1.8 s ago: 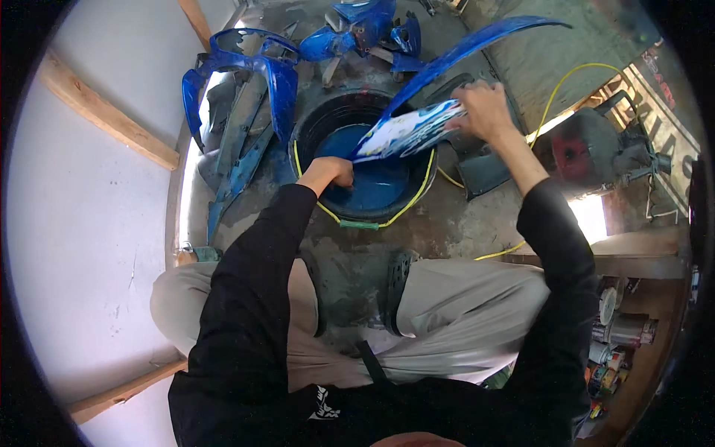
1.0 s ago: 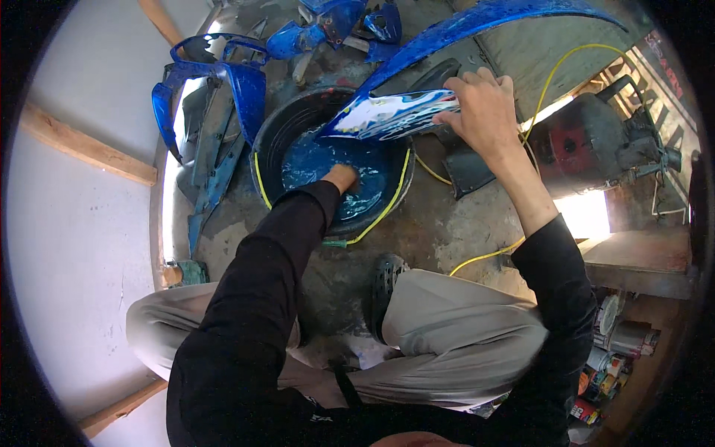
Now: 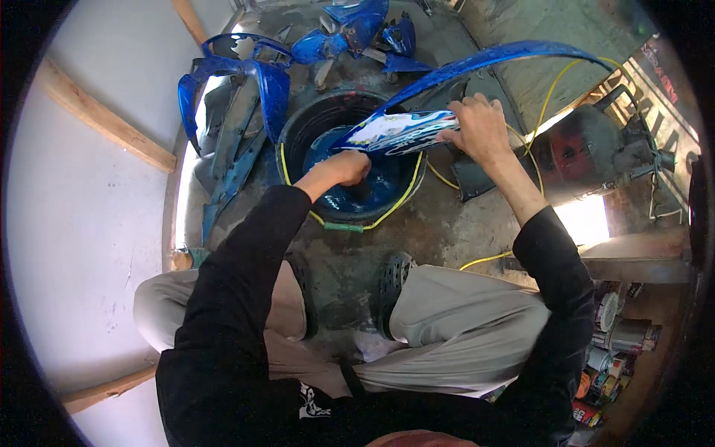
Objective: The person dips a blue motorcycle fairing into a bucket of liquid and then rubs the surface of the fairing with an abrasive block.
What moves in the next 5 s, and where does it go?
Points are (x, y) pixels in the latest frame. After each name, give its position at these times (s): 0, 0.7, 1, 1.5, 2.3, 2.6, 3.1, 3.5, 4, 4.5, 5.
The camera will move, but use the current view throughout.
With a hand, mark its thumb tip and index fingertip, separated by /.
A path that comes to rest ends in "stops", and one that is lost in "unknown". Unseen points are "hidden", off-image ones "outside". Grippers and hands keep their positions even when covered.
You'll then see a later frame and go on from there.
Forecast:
long blue fairing with white decal: (425, 103) (429, 129) (435, 138) (433, 138) (429, 140) (435, 142) (446, 136) (448, 136) (453, 138) (443, 137) (447, 139)
small grey-green abrasive block: hidden (344, 137) (375, 150) (390, 148) (359, 150) (376, 146) (372, 151) (375, 152) (385, 146) (363, 148) (375, 152)
left hand: (359, 172)/(362, 171) (343, 140)/(335, 141) (383, 163)/(378, 141) (394, 167)/(391, 149) (364, 162)/(359, 154) (380, 157)/(377, 147) (373, 166)/(369, 150) (391, 169)/(390, 151) (391, 162)/(390, 151) (370, 157)/(364, 147) (375, 164)/(371, 155)
right hand: (442, 134)/(454, 113) (431, 164)/(448, 143) (447, 174)/(451, 149) (451, 173)/(450, 155) (451, 176)/(451, 164) (455, 175)/(457, 162) (463, 176)/(460, 161) (464, 176)/(458, 160) (468, 177)/(462, 160) (460, 175)/(455, 158) (462, 166)/(458, 157)

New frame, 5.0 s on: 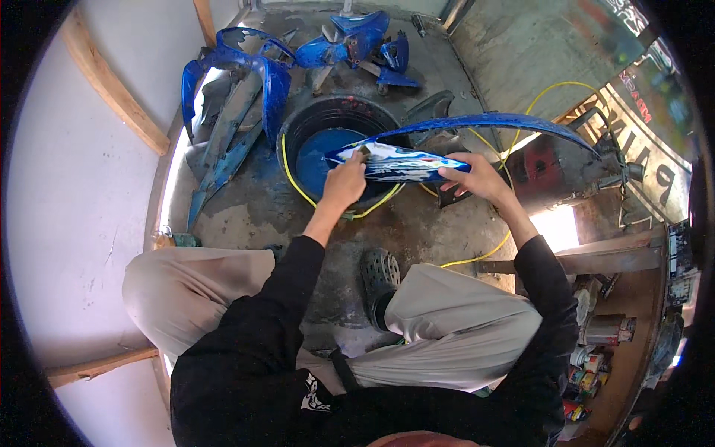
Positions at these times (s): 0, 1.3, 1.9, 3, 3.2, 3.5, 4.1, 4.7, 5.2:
long blue fairing with white decal: (430, 143) (422, 82) (390, 129) stops
small grey-green abrasive block: (362, 153) (260, 113) (316, 111) (275, 120) (302, 120) (282, 122) (323, 126) (380, 152) (376, 143)
left hand: (361, 163)/(358, 156) (249, 113)/(265, 109) (311, 114)/(311, 109) (276, 127)/(271, 111) (305, 133)/(301, 114) (288, 131)/(279, 114) (331, 146)/(327, 121) (383, 174)/(388, 149) (373, 163)/(379, 141)
right hand: (443, 167)/(439, 160) (490, 156)/(482, 140) (422, 185)/(420, 169) (408, 132)/(426, 108) (406, 125)/(425, 108) (408, 112)/(431, 108) (404, 109)/(431, 114) (400, 112)/(425, 113) (401, 114)/(427, 116)

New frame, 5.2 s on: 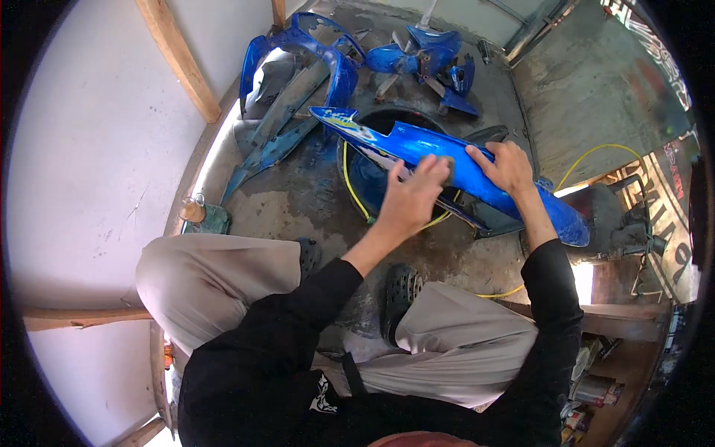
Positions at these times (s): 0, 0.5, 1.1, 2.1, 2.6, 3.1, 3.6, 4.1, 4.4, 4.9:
small grey-green abrasive block: (441, 169) (428, 157) (340, 111) (443, 157) (437, 156) (445, 167) (452, 175) (448, 175) (368, 128) (363, 126)
left hand: (434, 187)/(445, 167) (428, 178)/(434, 160) (341, 115)/(343, 106) (434, 179)/(446, 159) (428, 177)/(440, 158) (434, 184)/(446, 167) (443, 191)/(453, 173) (440, 194)/(450, 173) (373, 144)/(370, 126) (364, 142)/(362, 124)

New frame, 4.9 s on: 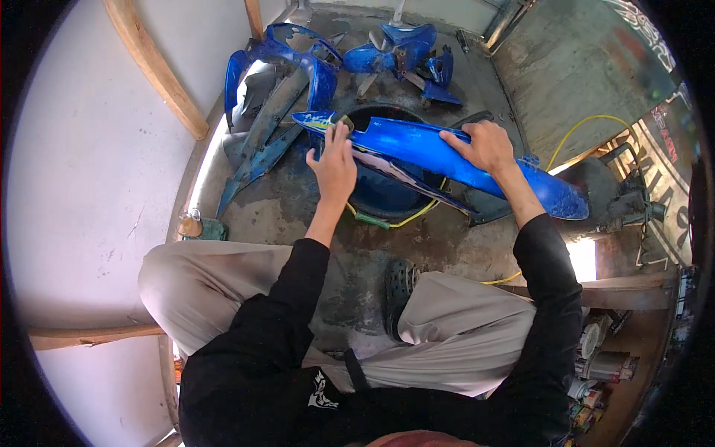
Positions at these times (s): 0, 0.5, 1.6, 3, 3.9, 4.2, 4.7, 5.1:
small grey-green abrasive block: (344, 126) (344, 126) (373, 136) (405, 144) (415, 156) (364, 129) (399, 142) (432, 167)
left hand: (347, 141)/(344, 124) (346, 140)/(345, 124) (376, 151)/(375, 130) (399, 163)/(403, 142) (409, 173)/(411, 151) (362, 144)/(364, 125) (396, 161)/(400, 141) (430, 186)/(434, 164)

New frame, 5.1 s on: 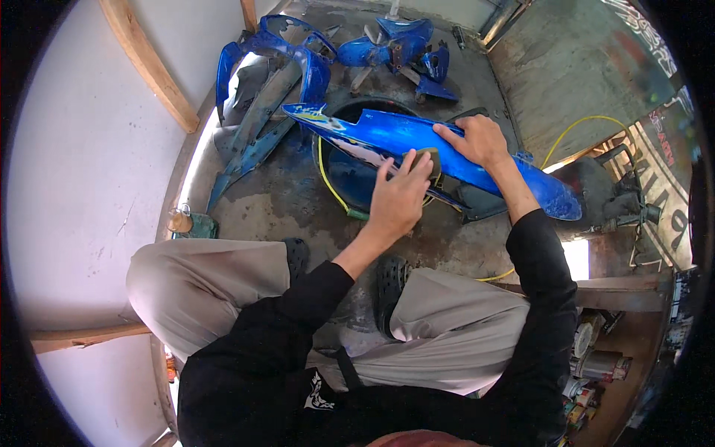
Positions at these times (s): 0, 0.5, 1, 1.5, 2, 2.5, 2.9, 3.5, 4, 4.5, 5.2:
small grey-green abrasive block: (426, 162) (407, 148) (320, 123) (338, 131) (352, 115) (353, 119) (392, 124) (362, 115) (354, 125) (340, 122) (415, 159)
left hand: (424, 181)/(427, 159) (405, 167)/(408, 146) (304, 122)/(317, 118) (340, 130)/(337, 116) (353, 125)/(352, 108) (360, 131)/(359, 109) (395, 139)/(398, 117) (372, 128)/(367, 106) (363, 138)/(359, 115) (347, 132)/(343, 111) (412, 172)/(418, 149)
right hand: (436, 126)/(460, 131) (437, 126)/(463, 133) (435, 126)/(461, 132) (437, 127)/(461, 133) (435, 131)/(463, 138) (434, 127)/(461, 138) (448, 120)/(464, 139) (444, 116)/(460, 135) (445, 115)/(460, 134) stops

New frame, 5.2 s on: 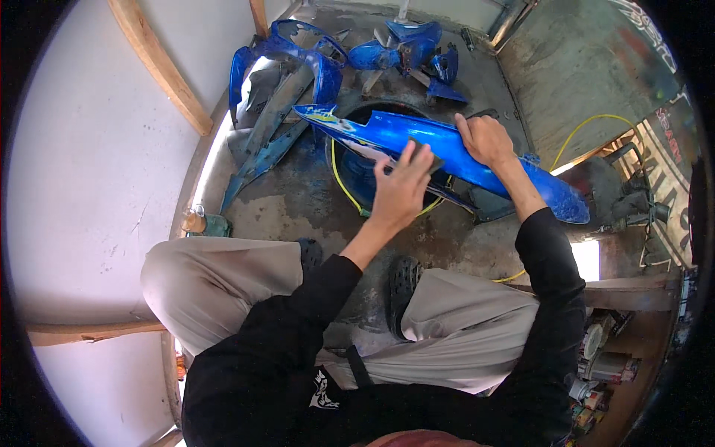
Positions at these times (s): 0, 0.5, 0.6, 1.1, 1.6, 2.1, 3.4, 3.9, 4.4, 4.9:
small grey-green abrasive block: (425, 159) (411, 148) (404, 146) (397, 143) (406, 147) (397, 144) (331, 131) stops
left hand: (421, 172)/(427, 149) (416, 161)/(414, 142) (411, 158)/(409, 137) (402, 155)/(402, 138) (409, 160)/(412, 141) (405, 158)/(407, 138) (345, 136)/(342, 121) (347, 133)/(343, 116) (336, 133)/(332, 118) (346, 135)/(342, 119)

